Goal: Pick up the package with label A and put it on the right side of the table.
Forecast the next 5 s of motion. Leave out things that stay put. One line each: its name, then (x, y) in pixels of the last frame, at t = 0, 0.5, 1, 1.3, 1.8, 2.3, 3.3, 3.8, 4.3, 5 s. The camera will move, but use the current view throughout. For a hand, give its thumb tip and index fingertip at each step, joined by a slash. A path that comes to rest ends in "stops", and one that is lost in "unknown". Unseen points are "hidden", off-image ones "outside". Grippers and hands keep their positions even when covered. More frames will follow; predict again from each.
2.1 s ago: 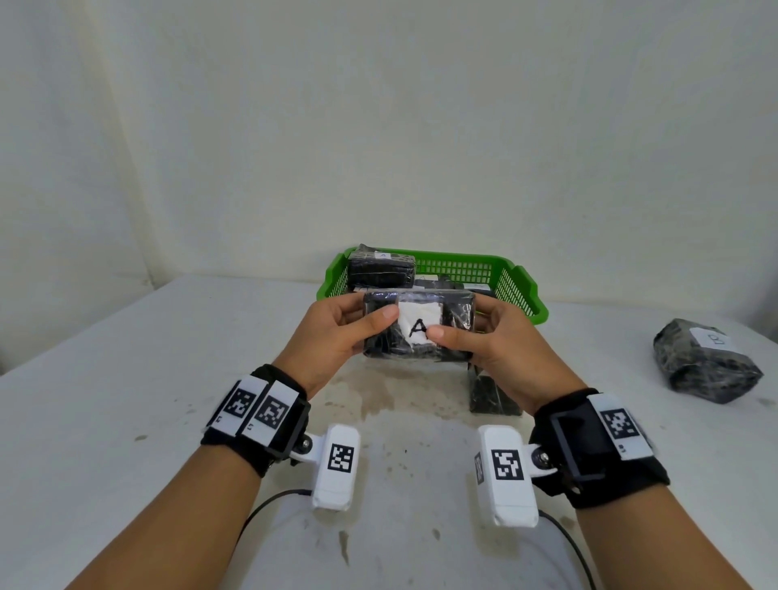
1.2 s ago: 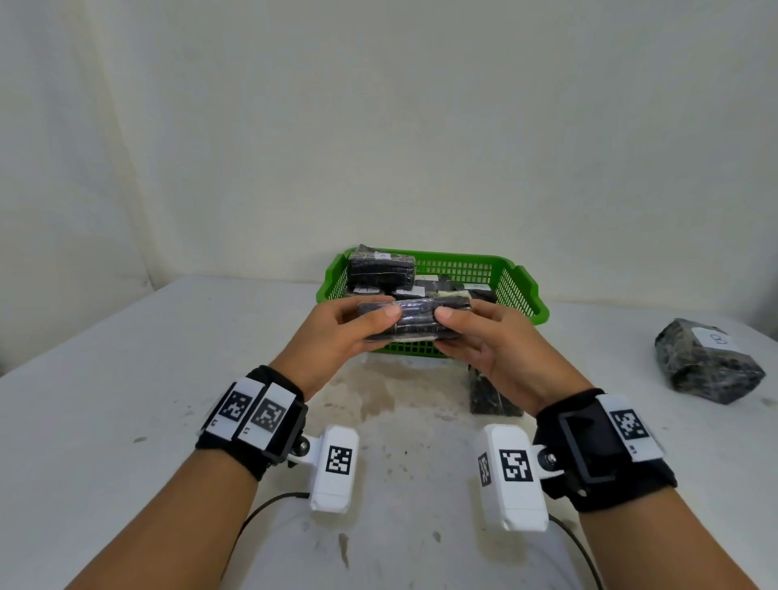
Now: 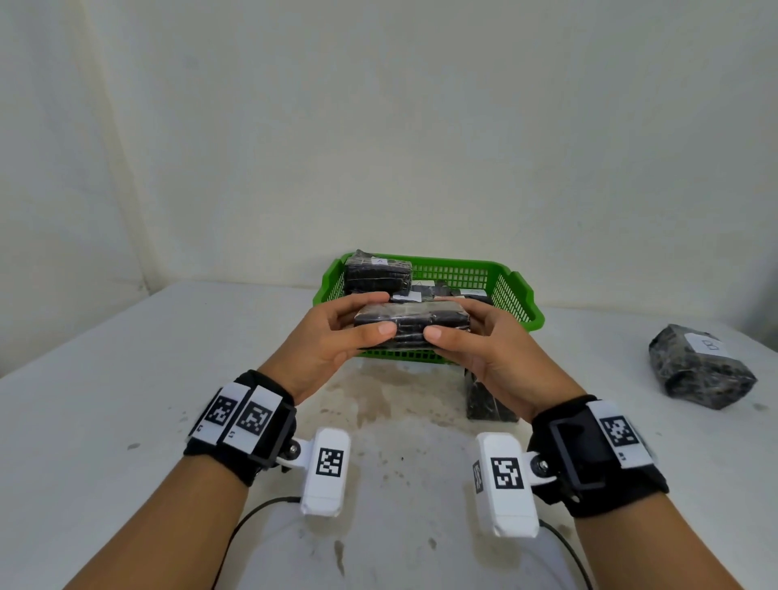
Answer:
flat black wrapped package labeled A: (411, 325) (417, 333) (414, 341) (411, 334) (414, 325) (427, 319) (406, 331) (405, 332) (404, 340) (418, 325)
left hand: (389, 333)/(390, 297) (398, 342)/(396, 293) (386, 324)/(397, 308) (383, 316)/(390, 302) (386, 318)/(392, 298) (394, 353)/(398, 308) (404, 333)/(403, 309) (403, 346)/(397, 299) (398, 323)/(392, 288) (405, 318)/(420, 315)
right hand: (432, 334)/(428, 304) (431, 329)/(423, 319) (431, 327)/(425, 315) (425, 343)/(423, 316) (429, 333)/(433, 301) (450, 301)/(420, 304) (416, 344)/(422, 297) (415, 343)/(423, 298) (408, 352)/(414, 311) (418, 322)/(417, 325)

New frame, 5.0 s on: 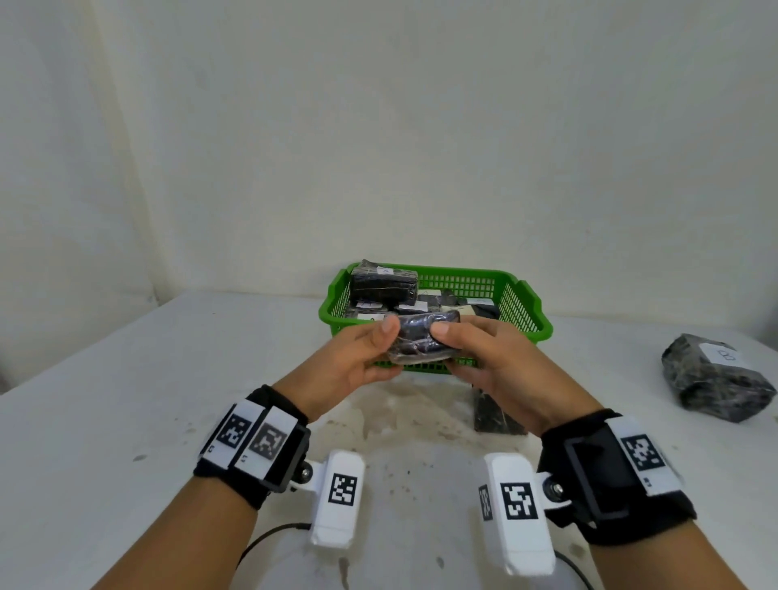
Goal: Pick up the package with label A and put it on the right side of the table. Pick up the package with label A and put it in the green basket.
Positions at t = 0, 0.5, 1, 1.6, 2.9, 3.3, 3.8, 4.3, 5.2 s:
flat black wrapped package labeled A: (423, 337) (418, 344) (422, 348) (419, 317) outside outside outside stops
chunky black wrapped package labeled A: (494, 415) (494, 415) (494, 415) (494, 415) (494, 415) (494, 415) (494, 415) (494, 415) (504, 390)
left hand: (409, 330)/(425, 326) (412, 346)/(423, 328) (417, 349)/(415, 329) (367, 281)/(395, 284) outside outside outside (609, 381)/(562, 341) (532, 401)/(514, 397)
right hand: (422, 334)/(422, 336) (415, 348)/(412, 337) (417, 340)/(420, 324) (449, 321)/(443, 318) outside outside outside (623, 381)/(658, 303) (525, 422)/(514, 357)

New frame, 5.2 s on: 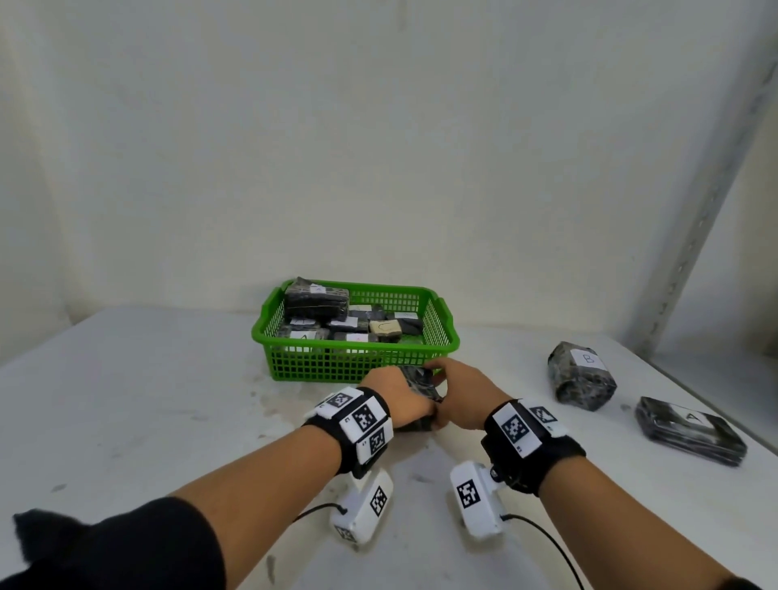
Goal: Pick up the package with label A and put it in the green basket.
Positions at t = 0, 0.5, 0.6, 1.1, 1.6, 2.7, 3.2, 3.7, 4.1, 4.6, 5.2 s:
chunky black wrapped package labeled A: (419, 397) (388, 389) (384, 386) (348, 361) (349, 361) (342, 356) (345, 363) (343, 363) (348, 357) (349, 362) (351, 365)
left hand: (437, 406)/(424, 402) (383, 381)/(384, 384) (366, 377)/(374, 383) (331, 363)/(328, 338) (337, 360)/(335, 349) (336, 389)/(326, 334) (335, 367)/(338, 347) (334, 368)/(333, 341) (343, 383)/(335, 333) (334, 364)/(335, 343) (336, 391)/(333, 333)
right hand: (434, 424)/(428, 367) (400, 400)/(399, 360) (384, 402)/(396, 355) (354, 359)/(360, 343) (349, 363)/(357, 337) (355, 357)/(354, 354) (350, 358)/(355, 344) (347, 374)/(358, 343) (359, 352)/(353, 355) (356, 357)/(358, 344) (363, 345)/(350, 355)

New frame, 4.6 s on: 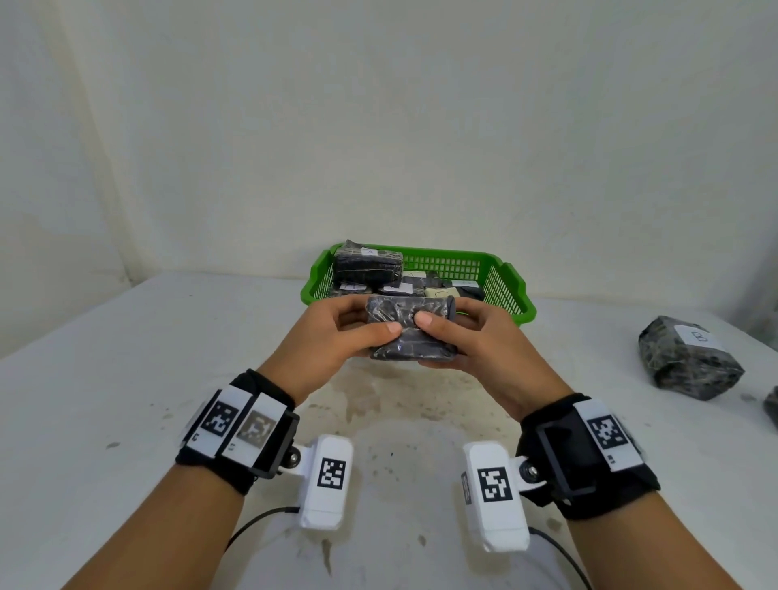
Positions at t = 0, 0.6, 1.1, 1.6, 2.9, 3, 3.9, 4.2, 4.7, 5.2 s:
left hand: (397, 326)/(395, 304) (398, 359)/(393, 293) (401, 330)/(398, 310) (397, 329)/(395, 307) (387, 332)/(392, 293) (396, 342)/(401, 293) (395, 310)/(407, 301) (393, 309)/(404, 297) (406, 326)/(395, 273) (410, 346)/(398, 274)
right hand: (421, 321)/(421, 307) (431, 305)/(412, 319) (428, 316)/(419, 316) (416, 334)/(415, 317) (442, 289)/(428, 277) (441, 295)/(428, 273) (418, 309)/(410, 311) (407, 327)/(404, 313) (420, 323)/(421, 303) (417, 310)/(402, 320)

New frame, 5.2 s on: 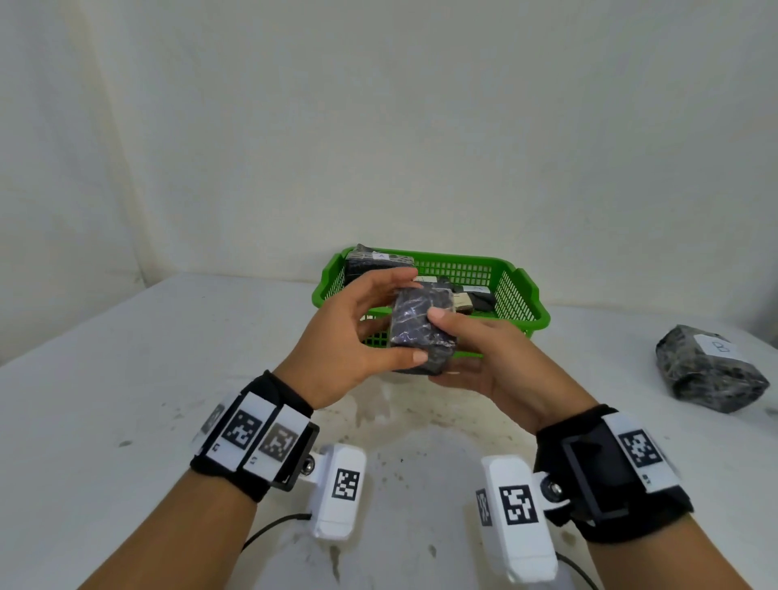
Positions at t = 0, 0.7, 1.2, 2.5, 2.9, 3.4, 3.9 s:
chunky black wrapped package labeled A: (422, 327) (411, 326) (410, 320) (402, 273) (366, 278) (352, 281) (350, 281)
left hand: (423, 352)/(411, 278) (399, 321)/(405, 291) (399, 340)/(398, 275) (335, 266)/(330, 272) (326, 276)/(325, 286) stops
right hand: (430, 315)/(414, 325) (425, 322)/(428, 294) (445, 305)/(416, 313) (399, 252)/(400, 271) (365, 264)/(381, 280) (346, 271)/(367, 290) (346, 272)/(366, 284)

